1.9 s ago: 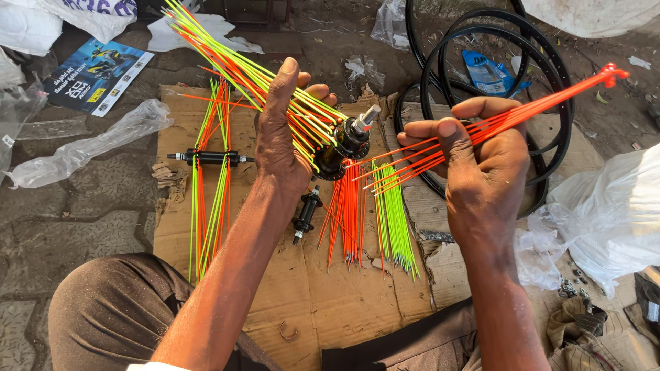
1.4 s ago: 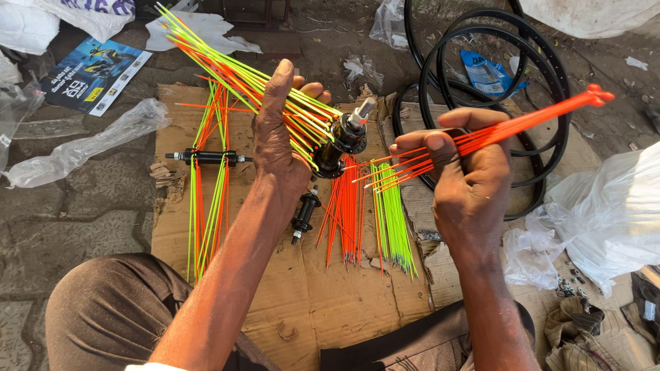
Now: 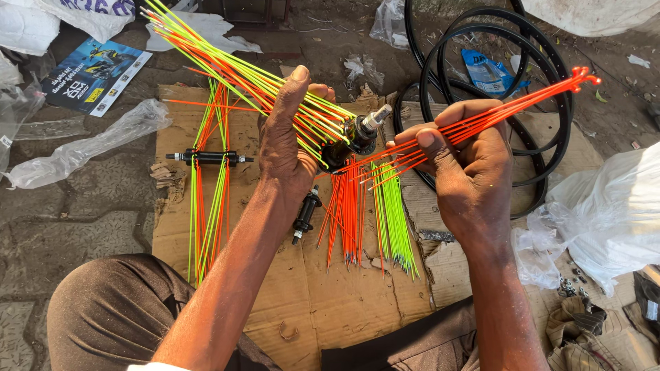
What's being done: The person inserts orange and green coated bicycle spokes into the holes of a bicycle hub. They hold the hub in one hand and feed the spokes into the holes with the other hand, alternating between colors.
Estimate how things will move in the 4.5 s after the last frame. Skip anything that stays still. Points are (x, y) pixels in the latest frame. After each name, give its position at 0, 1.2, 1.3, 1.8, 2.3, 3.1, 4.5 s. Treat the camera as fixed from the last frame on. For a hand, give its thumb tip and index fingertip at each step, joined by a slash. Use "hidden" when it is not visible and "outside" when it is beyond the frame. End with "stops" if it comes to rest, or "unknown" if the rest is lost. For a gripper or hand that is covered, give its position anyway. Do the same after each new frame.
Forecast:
black hub laced with orange and green spokes: (349, 143) (345, 149) (345, 150) (347, 150) (349, 159) (349, 168) (342, 170)
bunch of orange spokes: (476, 126) (520, 122) (521, 123) (519, 126) (445, 117) (522, 100) (515, 139)
left hand: (298, 78)/(308, 81) (299, 80)/(303, 78) (298, 80)/(304, 81) (302, 82)/(308, 81) (316, 89)/(316, 84) (323, 87)/(331, 100) (313, 86)/(323, 96)
right hand: (425, 129)/(444, 119) (496, 114)/(530, 104) (491, 116)/(523, 107) (482, 118)/(513, 111) (418, 151)/(415, 134) (465, 105)/(467, 97) (494, 152)/(500, 143)

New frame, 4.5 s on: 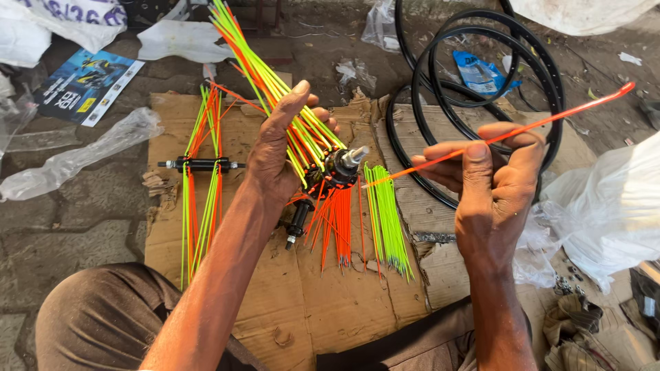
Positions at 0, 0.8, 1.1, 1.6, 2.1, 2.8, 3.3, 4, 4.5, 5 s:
black hub laced with orange and green spokes: (332, 172) (347, 167) (368, 155) (332, 142) (328, 146) (319, 163) (321, 169) (324, 181) (318, 171) (323, 171)
bunch of green spokes: hidden hidden hidden hidden hidden (394, 216) (415, 214) (434, 212) (491, 124) (471, 112)
left hand: (300, 90)/(312, 100) (315, 75)/(323, 82) (346, 58)/(339, 60) (273, 45)/(286, 55) (267, 81)/(272, 85) (296, 84)/(296, 62) (297, 86)/(303, 71) (305, 98)/(320, 95) (291, 92)/(303, 92) (298, 92)/(305, 94)
right hand: (480, 151)/(486, 142) (360, 218)/(394, 120) (317, 229)/(320, 212) (336, 238)/(321, 221) (396, 205)/(404, 182) (396, 206)/(400, 201) (411, 203)/(417, 200) (419, 207)/(416, 197) (482, 101)/(501, 82) (440, 105)/(447, 83)

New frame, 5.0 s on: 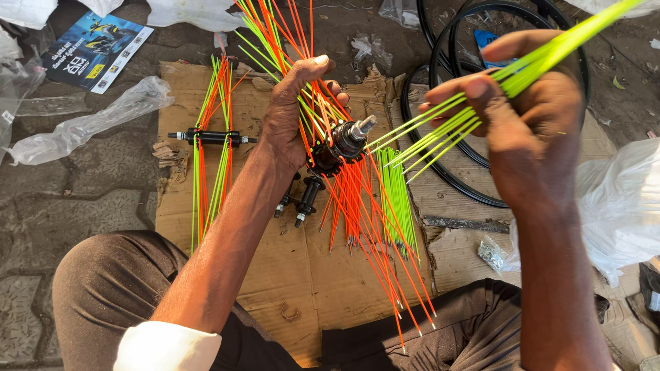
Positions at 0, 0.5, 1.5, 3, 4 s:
black hub laced with orange and green spokes: (338, 147) (338, 140) (336, 132) (345, 134) (347, 139)
bunch of green spokes: (505, 86) (493, 88) (529, 85) (519, 85) (473, 78)
left hand: (318, 63)/(324, 67) (310, 55)/(320, 57) (294, 49)/(295, 56) (306, 56)/(309, 61) (314, 66)/(320, 64)
right hand: (472, 77)/(481, 54) (456, 83)/(464, 71) (536, 60)/(561, 38) (487, 77)/(503, 71) (426, 91)/(426, 72)

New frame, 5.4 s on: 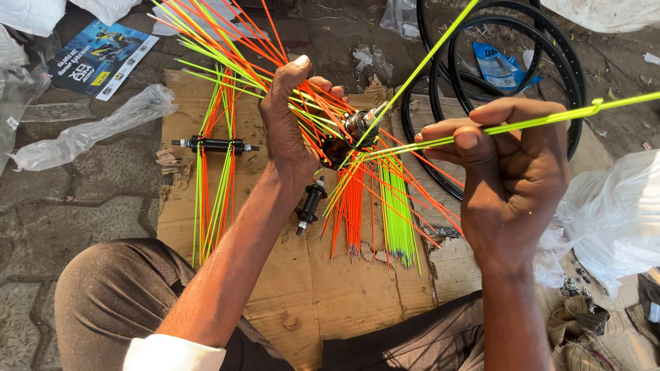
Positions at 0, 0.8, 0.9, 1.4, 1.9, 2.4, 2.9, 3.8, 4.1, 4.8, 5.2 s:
black hub laced with orange and green spokes: (348, 138) (348, 139) (347, 140) (349, 140) (346, 143) (351, 149) (345, 151) (346, 154) (348, 155) (350, 154) (353, 155)
bunch of green spokes: (510, 127) (503, 156) (488, 145) (465, 134) (377, 157) hidden hidden hidden hidden hidden hidden
single green spoke: hidden hidden hidden hidden hidden (416, 228) (465, 143) (493, 138) (519, 148) (497, 157) hidden
left hand: (297, 64)/(303, 70) (296, 71)/(303, 74) (296, 67)/(308, 75) (300, 68)/(310, 78) (301, 65)/(308, 75) (318, 61)/(319, 49) (318, 63)/(326, 68) (319, 64)/(328, 66) (322, 66)/(331, 67) stops
right hand: (465, 123)/(490, 110) (456, 144)/(472, 142) (444, 141)/(456, 136) (425, 136)/(437, 130) (413, 167)/(409, 130) (403, 202)/(409, 199) (455, 166)/(453, 161) (441, 150)/(467, 135) (484, 147)/(512, 139) (438, 163)/(471, 153) (391, 185)/(433, 134)

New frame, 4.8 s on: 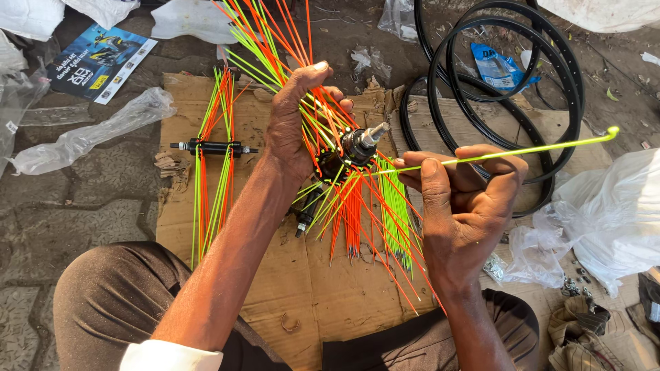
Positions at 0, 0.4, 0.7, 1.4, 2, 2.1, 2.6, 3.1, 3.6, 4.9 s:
black hub laced with orange and green spokes: (345, 155) (348, 155) (366, 150) (357, 118) (221, 140) (219, 143) (226, 151) (212, 147) stops
bare black bicycle hub: (290, 202) (290, 202) (290, 202) (290, 202) (290, 202) (290, 202) (290, 202) (290, 202) (297, 185) (355, 109)
bunch of orange spokes: hidden hidden hidden hidden hidden hidden hidden hidden (362, 190) (541, 86)
left hand: (318, 68)/(325, 71) (318, 69)/(324, 71) (356, 50)/(352, 26) (405, 1)/outside (235, 88)/(225, 83) (230, 87)/(216, 83) (250, 113)/(211, 71) (292, 188)/(306, 177) (295, 186)/(288, 176) (356, 117)/(367, 98)
right hand: (433, 162)/(467, 152) (387, 185)/(429, 133) (385, 204)/(416, 123) (329, 182)/(309, 142) (219, 291)/(219, 281) (220, 292)/(220, 282) (234, 297)/(232, 288) (395, 202)/(416, 203) (353, 190)/(374, 182) (531, 62)/(551, 36)

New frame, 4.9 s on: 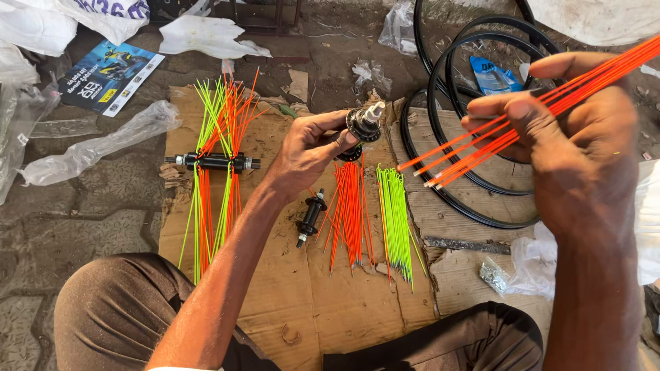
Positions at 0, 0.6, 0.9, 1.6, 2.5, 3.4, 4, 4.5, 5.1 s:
bare black bicycle hub: (357, 135) (358, 139) (364, 144) (369, 152) (364, 150) (368, 149) (372, 154) (371, 144) (368, 147)
bunch of orange spokes: (536, 111) (467, 169) (538, 98) (442, 130) (516, 95) (530, 96) (464, 99) (532, 90) (510, 86)
left hand: (358, 135)/(370, 116) (357, 139)/(370, 121) (362, 145)/(374, 128) (367, 154)/(378, 135) (365, 155)/(371, 140) (367, 157)/(371, 136) (371, 167)/(372, 143) (373, 160)/(362, 134) (374, 163)/(365, 138)
right hand: (526, 89)/(544, 64) (464, 187)/(453, 180) (506, 83)/(518, 73) (453, 155)/(431, 143) (471, 114)/(484, 96) (496, 85)/(510, 81) (439, 126)/(437, 118) (505, 79)/(527, 70) (460, 87)/(470, 78)

